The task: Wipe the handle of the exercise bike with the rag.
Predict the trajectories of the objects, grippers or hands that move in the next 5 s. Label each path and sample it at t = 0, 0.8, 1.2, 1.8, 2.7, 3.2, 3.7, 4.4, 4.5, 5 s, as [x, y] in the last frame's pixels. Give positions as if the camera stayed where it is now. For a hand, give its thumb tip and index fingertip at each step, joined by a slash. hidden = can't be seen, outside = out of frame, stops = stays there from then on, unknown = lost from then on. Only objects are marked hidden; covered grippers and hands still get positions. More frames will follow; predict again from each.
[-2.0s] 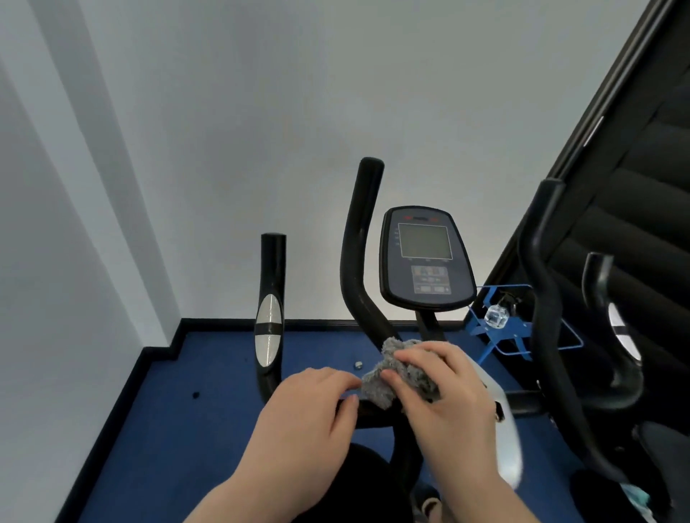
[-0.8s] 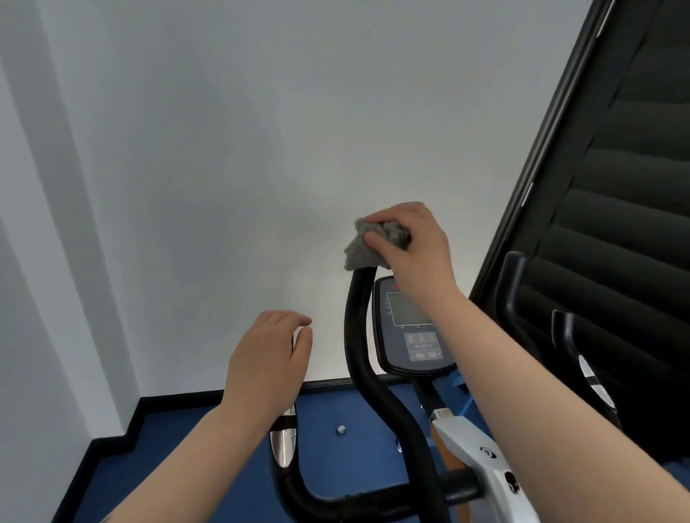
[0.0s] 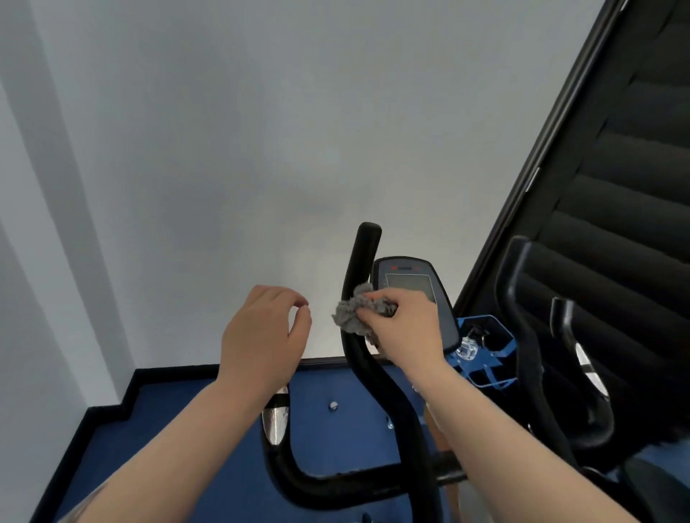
grey fluffy rag: [360, 313] [343, 244] [350, 339] [428, 479] [443, 456] [450, 445] [453, 469] [383, 476] [378, 480] [303, 502]
left hand: [301, 304]/[305, 304] [299, 304]/[303, 308] [308, 326]/[312, 310] [377, 471]/[381, 437] [398, 471]/[393, 456] [400, 476]/[395, 469] [397, 476]/[392, 470] [339, 522]/[326, 447] [322, 522]/[318, 451] [254, 411]/[269, 361]
right hand: [359, 303]/[359, 296] [361, 270]/[351, 264] [353, 348]/[341, 339] [427, 502]/[420, 479] [429, 443]/[418, 440] [455, 477]/[446, 455] [450, 484]/[449, 456] [395, 506]/[384, 485] [372, 512]/[365, 482] [286, 476]/[321, 472]

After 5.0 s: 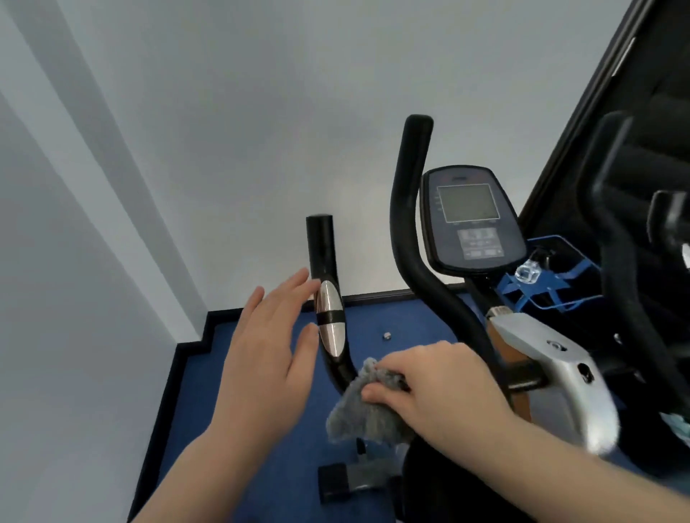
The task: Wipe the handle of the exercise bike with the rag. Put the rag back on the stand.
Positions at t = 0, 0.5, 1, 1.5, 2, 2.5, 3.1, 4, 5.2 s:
grey fluffy rag: [369, 407] [312, 325] [316, 247] [320, 281] [318, 311] [406, 394] [414, 402] hidden hidden
left hand: [311, 325]/[320, 278] [294, 248]/[311, 201] [281, 233]/[308, 204] [289, 224]/[314, 206] [299, 272]/[307, 217] [331, 353]/[338, 289] [279, 423]/[295, 355] unknown
right hand: [349, 383]/[384, 381] [313, 291]/[334, 285] [311, 223]/[321, 220] [313, 256]/[325, 275] [308, 287]/[326, 284] [391, 399]/[389, 365] [400, 394]/[404, 371] unknown

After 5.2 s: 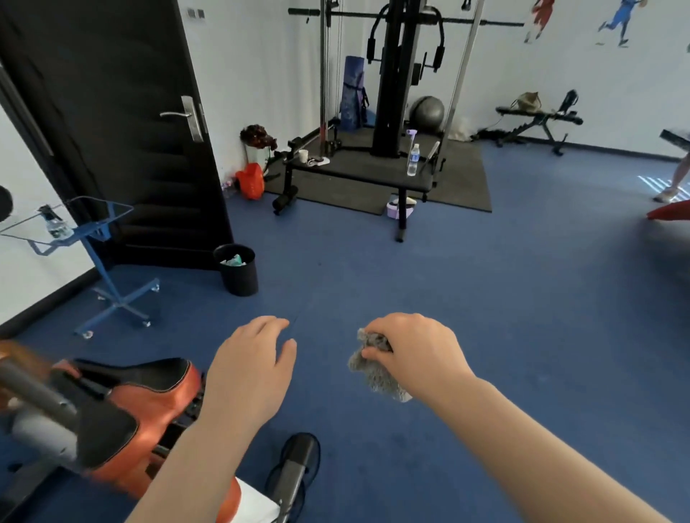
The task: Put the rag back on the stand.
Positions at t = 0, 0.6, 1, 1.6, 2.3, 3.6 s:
grey fluffy rag: [378, 367] [386, 217] [320, 184] [221, 158] [147, 144] [85, 221]
left hand: [289, 335]/[285, 316] [334, 208]/[326, 202] [274, 194]/[265, 192] [177, 162]/[169, 164] [114, 153]/[107, 156] [48, 211]/[43, 217]
right hand: [366, 342]/[369, 340] [376, 204]/[377, 206] [309, 174]/[309, 177] [208, 150]/[207, 153] [135, 140]/[134, 142] [81, 218]/[81, 220]

